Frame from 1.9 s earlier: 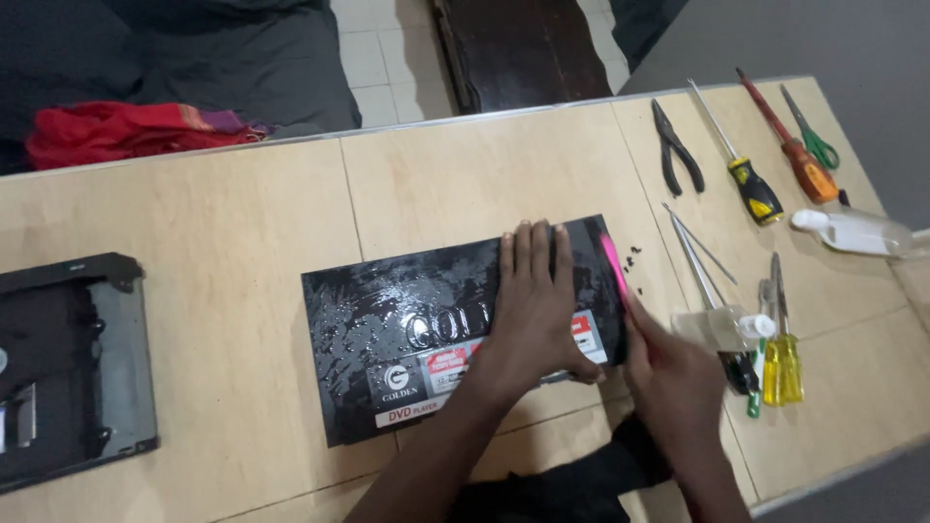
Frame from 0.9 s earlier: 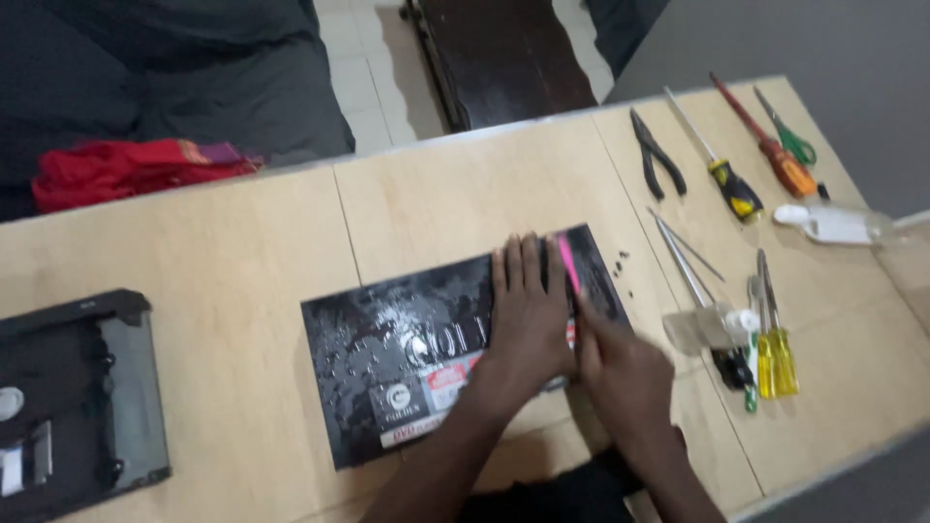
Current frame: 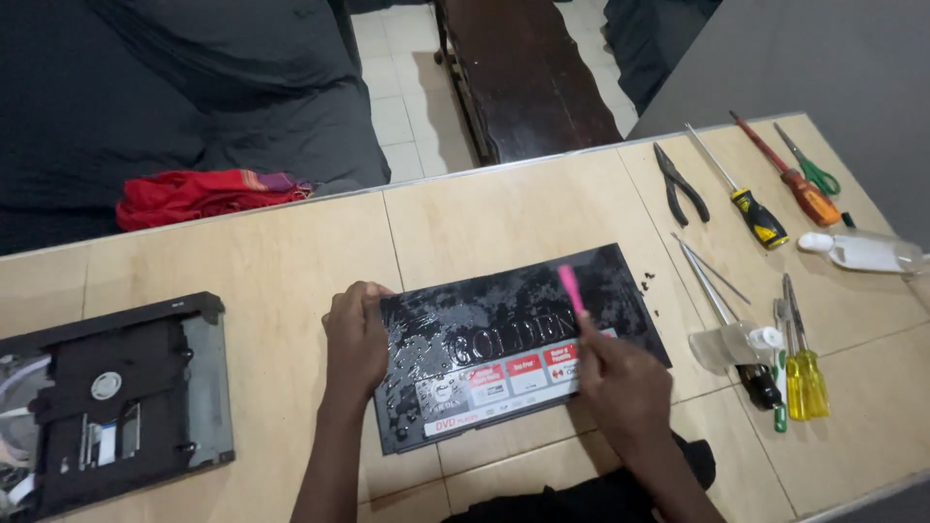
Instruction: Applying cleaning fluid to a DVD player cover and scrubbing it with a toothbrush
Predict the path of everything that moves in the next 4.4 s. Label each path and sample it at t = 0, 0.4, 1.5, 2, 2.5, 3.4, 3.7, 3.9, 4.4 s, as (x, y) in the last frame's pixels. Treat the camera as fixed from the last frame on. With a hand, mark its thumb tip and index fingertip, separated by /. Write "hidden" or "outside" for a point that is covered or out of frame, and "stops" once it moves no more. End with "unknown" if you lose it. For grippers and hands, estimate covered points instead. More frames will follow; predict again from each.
pink toothbrush: (580, 309) (619, 279) (571, 287) (568, 275) (531, 310) (507, 378) (527, 371) (565, 362) (450, 396)
left hand: (367, 285)/(395, 303) (368, 288)/(393, 297) (371, 287)/(397, 297) (372, 288)/(395, 296) (369, 288)/(397, 297) (360, 288)/(389, 295) (378, 329)/(345, 272) (392, 496)/(315, 335) (391, 498)/(333, 332)
right hand: (591, 351)/(575, 319) (613, 317)/(607, 291) (588, 316)/(578, 302) (590, 304)/(577, 277) (547, 341)/(539, 315) (532, 404)/(532, 445) (548, 414)/(544, 376) (566, 409)/(566, 373) (495, 437)/(474, 402)

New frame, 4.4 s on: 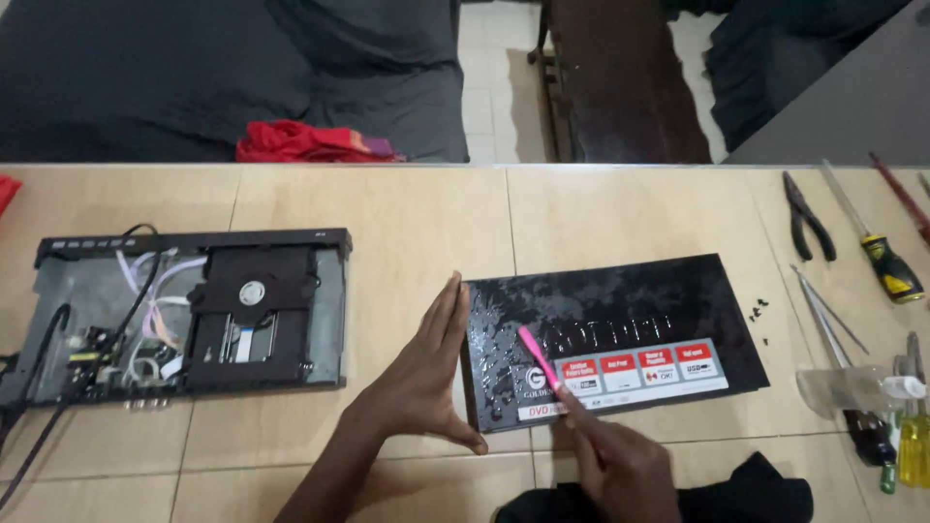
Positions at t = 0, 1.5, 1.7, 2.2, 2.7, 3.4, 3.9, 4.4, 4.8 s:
pink toothbrush: (549, 373) (505, 326) (490, 337) (490, 323) (527, 353) (530, 375) (511, 421) (512, 443) (549, 413)
left hand: (492, 453)/(465, 287) (489, 440)/(459, 285) (487, 440)/(460, 284) (486, 436)/(460, 283) (483, 447)/(455, 275) (489, 442)/(469, 278) stops
right hand: (587, 423)/(576, 383) (524, 380)/(508, 341) (516, 382)/(499, 341) (512, 374)/(503, 339) (544, 393)/(541, 360) (542, 414)/(534, 388) (539, 450)/(529, 425) (544, 467)/(533, 447) (566, 463)/(560, 444)

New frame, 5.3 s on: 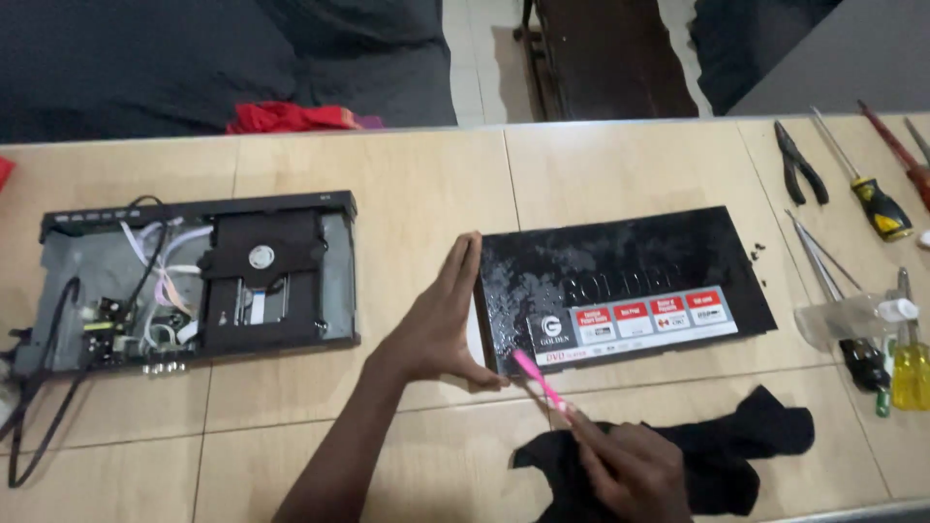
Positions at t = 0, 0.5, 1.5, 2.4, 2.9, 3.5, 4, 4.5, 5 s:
pink toothbrush: (551, 392) (523, 385) (576, 335) (602, 274) (607, 258) (631, 277) (674, 279) (616, 261) (689, 249)
right hand: (580, 427)/(569, 405) (554, 426)/(548, 400) (588, 374)/(592, 341) (604, 312)/(597, 287) (616, 289)/(607, 260) (654, 310)/(643, 286) (672, 307)/(672, 282) (624, 295)/(623, 267) (679, 281)/(675, 260)

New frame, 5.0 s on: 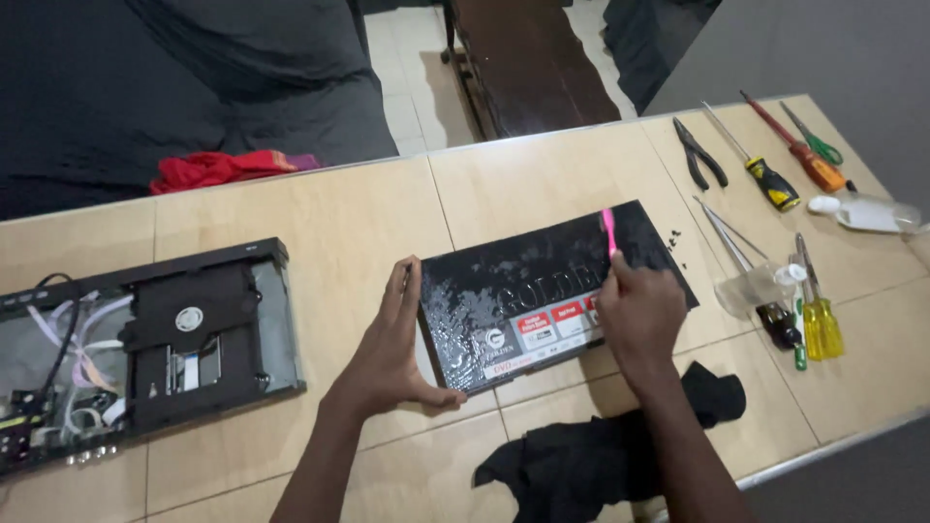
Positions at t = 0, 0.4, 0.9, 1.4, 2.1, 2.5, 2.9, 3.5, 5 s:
pink toothbrush: (613, 250) (636, 257) (651, 273) (617, 276) (698, 290) (663, 287) (634, 286) (672, 323) (602, 383)
left hand: (468, 418)/(419, 266) (468, 411)/(420, 262) (473, 405)/(415, 262) (468, 402)/(420, 258) (465, 403)/(418, 259) (464, 397)/(415, 255) (467, 398)/(419, 258) (466, 392)/(417, 253) (471, 401)/(428, 255)
right hand: (609, 282)/(603, 262) (633, 279)/(627, 265) (647, 302)/(646, 276) (628, 309)/(621, 295) (693, 324)/(690, 298) (662, 329)/(660, 299) (647, 316)/(652, 331) (678, 359)/(682, 338) (640, 410)/(631, 384)

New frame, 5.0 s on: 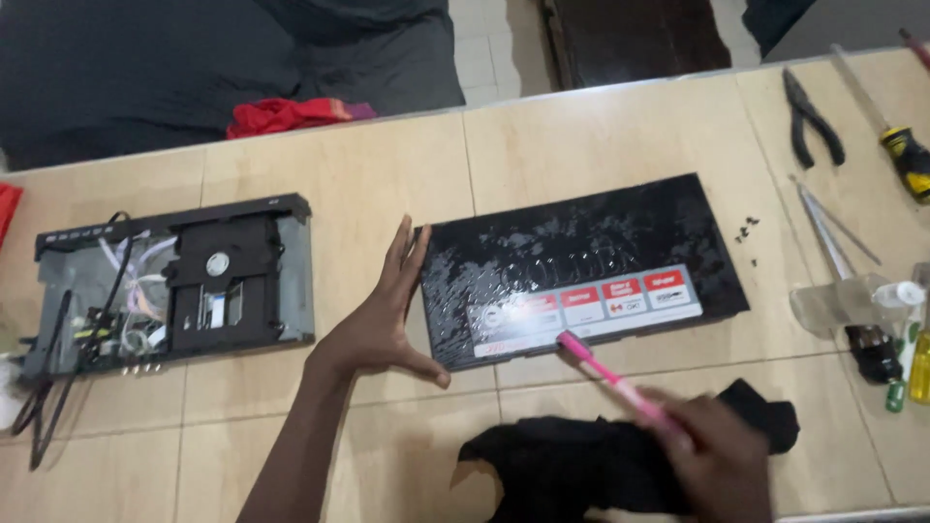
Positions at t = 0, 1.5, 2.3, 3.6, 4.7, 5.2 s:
pink toothbrush: (616, 382) (524, 358) (558, 359) (532, 361) (527, 372) (605, 359)
right hand: (654, 419)/(648, 389) (542, 349)/(564, 355) (568, 349)/(584, 364) (562, 354)/(581, 363) (556, 366)/(579, 370) (621, 353)/(632, 362)

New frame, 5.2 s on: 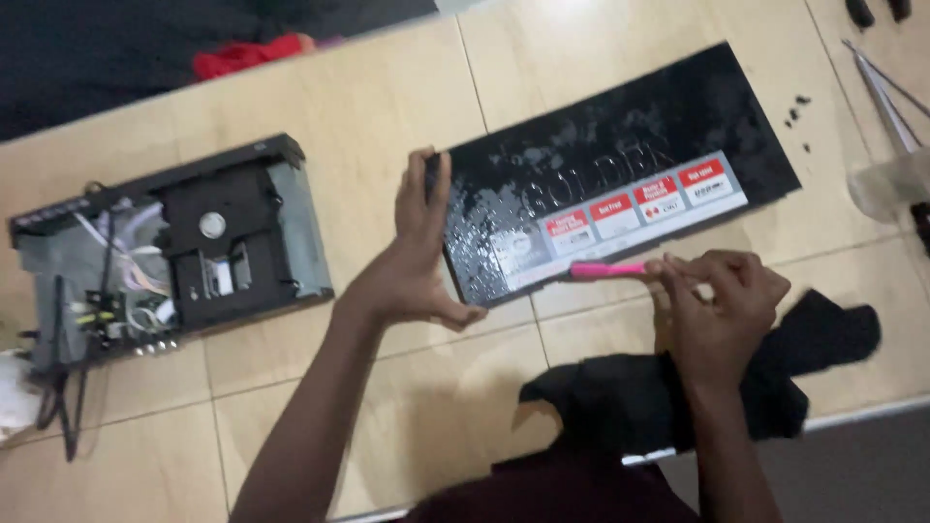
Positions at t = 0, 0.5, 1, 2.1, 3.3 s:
pink toothbrush: (636, 270) (679, 258) (659, 253) (616, 268) (618, 266)
left hand: (490, 315)/(443, 157) (486, 313)/(447, 154) (484, 312)/(446, 151) (540, 293)/(556, 125) (538, 298)/(552, 133)
right hand: (654, 261)/(667, 268) (685, 252)/(681, 251) (672, 255)/(689, 260) (639, 262)/(671, 259) (648, 261)/(669, 264)

